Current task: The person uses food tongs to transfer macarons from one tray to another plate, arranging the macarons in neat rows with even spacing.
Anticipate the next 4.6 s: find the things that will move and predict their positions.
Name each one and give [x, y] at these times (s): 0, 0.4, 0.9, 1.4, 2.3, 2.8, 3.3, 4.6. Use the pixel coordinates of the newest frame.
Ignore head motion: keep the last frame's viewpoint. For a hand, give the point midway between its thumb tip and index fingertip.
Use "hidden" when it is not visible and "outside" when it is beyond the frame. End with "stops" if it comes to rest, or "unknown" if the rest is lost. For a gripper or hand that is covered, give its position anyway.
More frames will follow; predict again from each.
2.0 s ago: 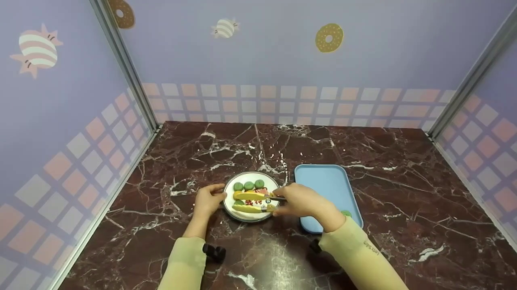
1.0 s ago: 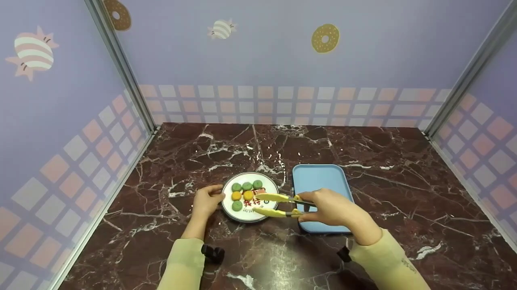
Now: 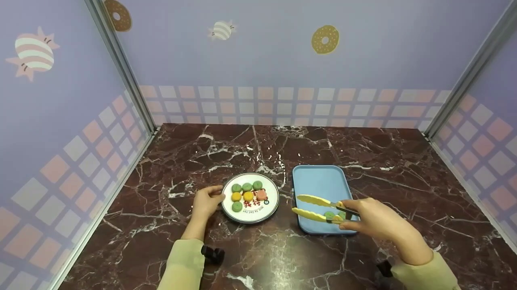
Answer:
yellow food tongs: [323, 209] [338, 215] [348, 217] [352, 219] [352, 220] [352, 220] [349, 216] [299, 201]
green macaron: [330, 216] [330, 216] [330, 216] [330, 216] [330, 216] [329, 215] [324, 211] [274, 199]
right hand: [335, 212] [349, 219] [360, 222] [363, 224] [363, 225] [363, 226] [360, 220] [309, 203]

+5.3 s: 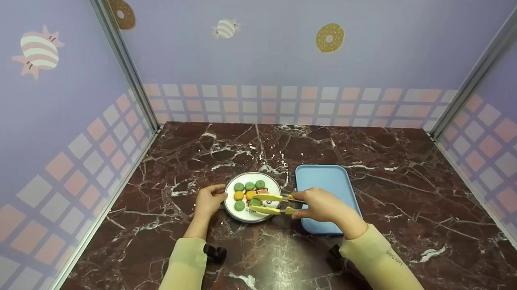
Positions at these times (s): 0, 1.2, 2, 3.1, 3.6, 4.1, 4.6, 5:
yellow food tongs: [279, 205] [280, 206] [309, 208] [348, 214] [367, 221] [372, 224] stops
right hand: [290, 207] [290, 208] [319, 211] [361, 219] [380, 228] [384, 231] stops

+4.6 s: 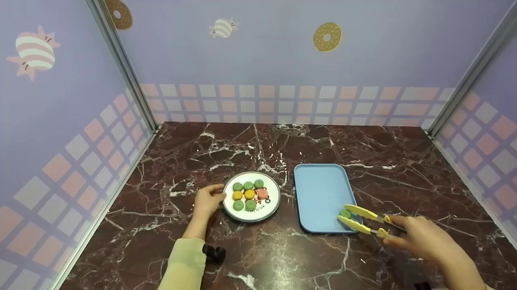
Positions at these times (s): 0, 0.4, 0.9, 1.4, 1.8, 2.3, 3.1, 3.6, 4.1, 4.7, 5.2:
yellow food tongs: [370, 222] [370, 222] [370, 222] [369, 220] [362, 218] [346, 211] [319, 203] [303, 202] [290, 202] stops
green macaron: [345, 214] [345, 214] [344, 214] [342, 212] [335, 210] [320, 205] [295, 199] [278, 200] [267, 201] stops
right hand: [380, 231] [382, 229] [381, 228] [379, 230] [372, 224] [356, 214] [331, 205] [313, 204] [302, 205] [297, 204] [297, 205]

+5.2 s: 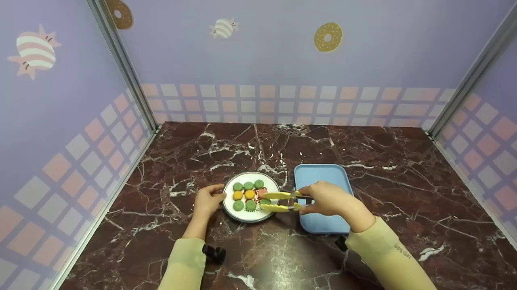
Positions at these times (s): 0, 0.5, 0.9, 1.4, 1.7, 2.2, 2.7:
yellow food tongs: [288, 202] [289, 203] [299, 204] [326, 199] [343, 194] [369, 183] [396, 183]
right hand: [297, 205] [299, 204] [310, 205] [337, 202] [353, 198] [374, 194] [393, 195]

